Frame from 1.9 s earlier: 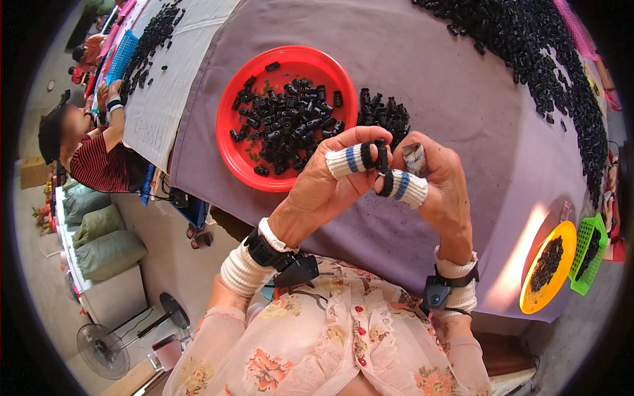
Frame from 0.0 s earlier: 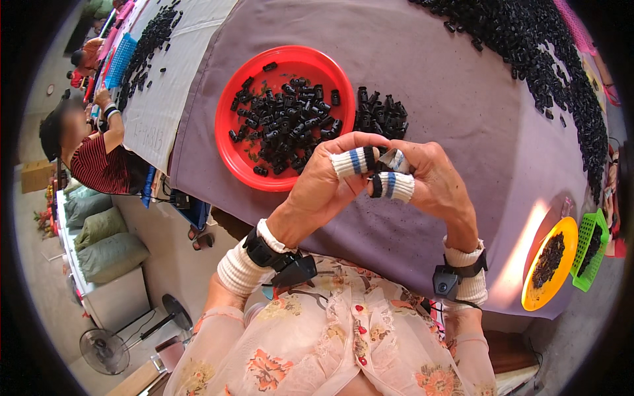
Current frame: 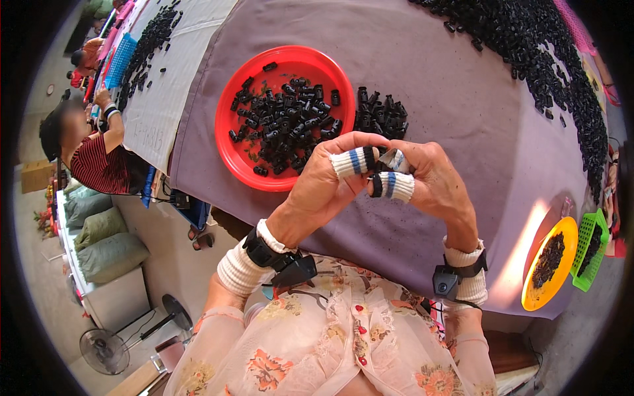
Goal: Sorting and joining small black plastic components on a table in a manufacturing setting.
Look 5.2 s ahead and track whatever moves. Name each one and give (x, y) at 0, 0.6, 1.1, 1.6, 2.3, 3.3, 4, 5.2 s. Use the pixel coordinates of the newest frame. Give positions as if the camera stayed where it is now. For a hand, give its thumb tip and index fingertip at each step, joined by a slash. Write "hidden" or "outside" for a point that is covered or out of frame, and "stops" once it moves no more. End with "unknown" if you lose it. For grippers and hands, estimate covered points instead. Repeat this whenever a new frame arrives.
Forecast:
small tape-wrapped trimming blade: (394, 159) (414, 155) (414, 154) (396, 157) (393, 160) (393, 157) (396, 156) (384, 156)
left hand: (366, 149)/(383, 139) (356, 143)/(375, 138) (366, 162)/(385, 142) (361, 148)/(382, 138) (365, 151)/(380, 143) (362, 150)/(377, 141) (361, 150)/(374, 139) (351, 148)/(370, 138)
right hand: (369, 186)/(384, 170) (387, 170)/(396, 155) (388, 173)/(404, 164) (371, 185)/(393, 169) (370, 185)/(374, 168) (368, 186)/(385, 170) (364, 180)/(386, 167) (358, 182)/(382, 166)

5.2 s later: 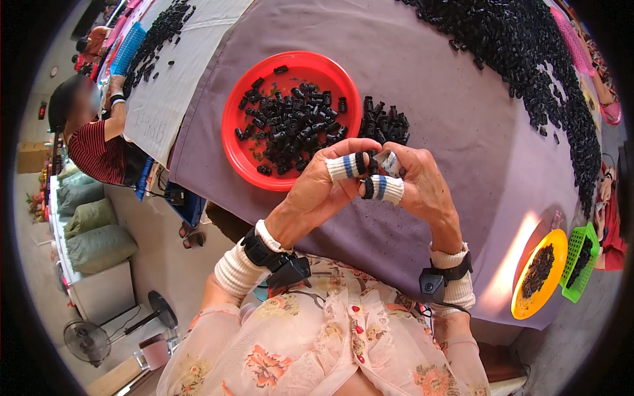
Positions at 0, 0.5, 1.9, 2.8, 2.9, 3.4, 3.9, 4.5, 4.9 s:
small tape-wrapped trimming blade: (387, 161) (391, 159) (386, 170) (409, 137) (409, 139) (410, 140) (418, 152) (406, 157) (412, 159)
small black plastic component: hidden hidden hidden hidden hidden (395, 153) (391, 163) (381, 153) (386, 159)
left hand: (358, 152)/(375, 143) (360, 154)/(374, 147) (361, 156)/(372, 149) (321, 152)/(335, 141) (348, 159)/(359, 152) (379, 167)/(385, 157) (376, 151)/(389, 143) (364, 141)/(385, 135) (366, 142)/(380, 135)
right hand: (362, 184)/(384, 171) (365, 182)/(393, 168) (367, 191)/(379, 178) (414, 147)/(409, 136) (414, 148)/(409, 137) (407, 151)/(406, 141) (391, 171)/(403, 164) (376, 180)/(401, 170) (379, 179)/(401, 171)

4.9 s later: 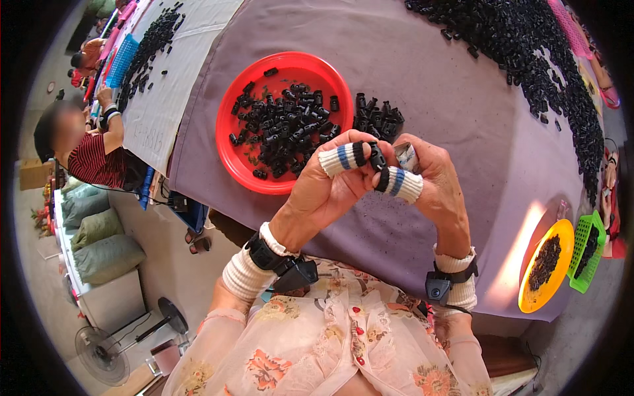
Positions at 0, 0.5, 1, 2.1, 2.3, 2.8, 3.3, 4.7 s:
small tape-wrapped trimming blade: (405, 155) (409, 154) (410, 154) (402, 157) (400, 157) (392, 157) (399, 154) (406, 156)
left hand: (356, 142)/(371, 133) (355, 147)/(370, 132) (356, 146)/(375, 129) (356, 143)/(376, 137) stops
right hand: (371, 178)/(395, 169) (376, 169)/(388, 164) (379, 168)/(390, 162) (375, 176)/(391, 170) (369, 182)/(394, 171) (365, 181)/(388, 170) (370, 182)/(396, 168) (371, 184)/(392, 167)

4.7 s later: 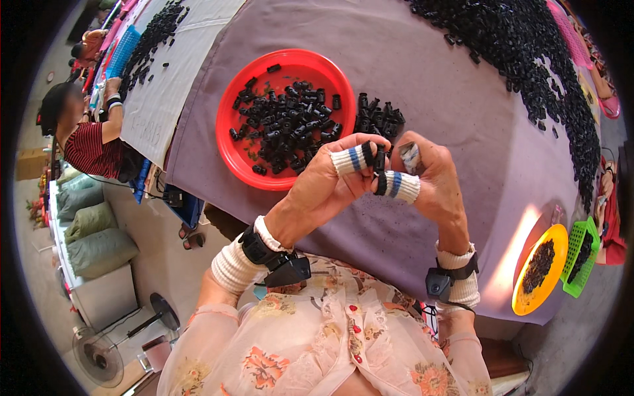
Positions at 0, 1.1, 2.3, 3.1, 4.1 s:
small tape-wrapped trimming blade: (409, 155) (395, 157) (400, 154) (386, 161) (390, 160)
small black plastic component: (380, 159) (368, 168) (370, 156) (372, 167) (375, 167)
right hand: (374, 181)/(394, 166) (369, 176)/(381, 150) (363, 175)/(387, 152) (359, 186)/(375, 169) (361, 188)/(379, 167)

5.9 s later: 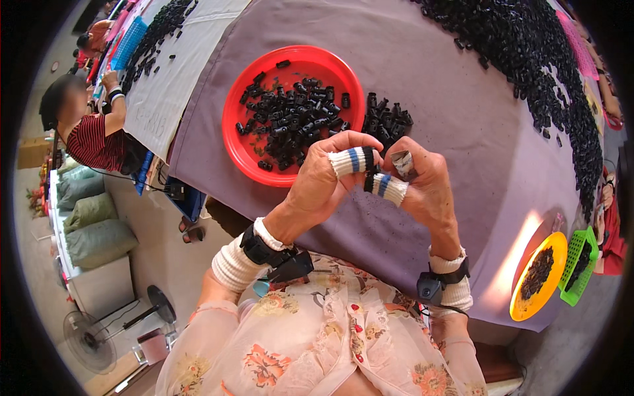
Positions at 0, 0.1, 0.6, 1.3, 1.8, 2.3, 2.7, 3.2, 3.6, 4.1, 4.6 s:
small tape-wrapped trimming blade: (402, 163) (397, 167) (414, 142) (421, 161) (434, 117) (414, 152) (407, 152) (401, 150) (412, 155) (420, 155) (418, 159)
small black plastic component: (376, 170) (371, 171) (314, 160) (251, 150) stops
small black plastic component: hidden hidden (395, 154) (397, 175) (394, 135) (382, 142) (382, 146) (385, 155) (386, 153) stops
left hand: (365, 152)/(375, 142) (361, 150)/(372, 146) (265, 122)/(273, 108) (387, 183)/(391, 165) (377, 141)/(390, 134) (362, 135)/(385, 126) (358, 139)/(384, 131) (368, 141)/(385, 133) (367, 142)/(382, 133) (369, 141)/(387, 130) (368, 136)/(380, 132)
right hand: (371, 181)/(389, 163) (367, 185)/(384, 167) (405, 151)/(406, 142) (402, 170)/(406, 170) (408, 131)/(413, 130) (379, 176)/(408, 169) (377, 178)/(399, 167) (374, 181)/(393, 165) (379, 178)/(395, 168) (390, 167)/(401, 148) (390, 170)/(397, 153)

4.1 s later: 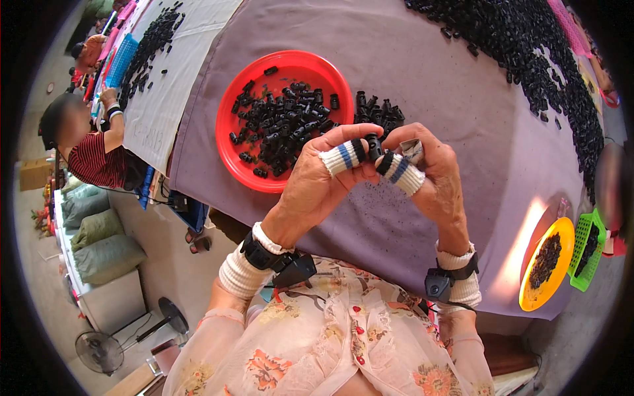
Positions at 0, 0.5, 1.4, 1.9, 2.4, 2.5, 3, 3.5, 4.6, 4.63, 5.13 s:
small tape-wrapped trimming blade: (411, 149) (409, 154) (402, 152) (392, 153) (390, 153) (390, 153) (399, 151) (392, 153) (402, 155) (403, 154) (415, 155)
small black plastic component: (374, 148) (378, 148) (374, 149) (378, 161) stops
left hand: (356, 140)/(375, 127) (355, 135)/(368, 130) (353, 141)/(372, 127) (361, 145)/(381, 136) (363, 143)/(380, 135) (363, 142)/(380, 135) (367, 140)/(384, 133) (360, 145)/(380, 139) (359, 145)/(376, 134) (358, 145)/(375, 134) (353, 150)/(372, 143)
right hand: (381, 165)/(390, 144) (381, 167)/(388, 149) (373, 168)/(387, 166) (367, 182)/(386, 165) (365, 186)/(374, 164) (365, 185)/(375, 165) (369, 181)/(385, 166) (366, 186)/(380, 161) (371, 181)/(393, 171) (372, 180)/(394, 170) (388, 173)/(394, 159)

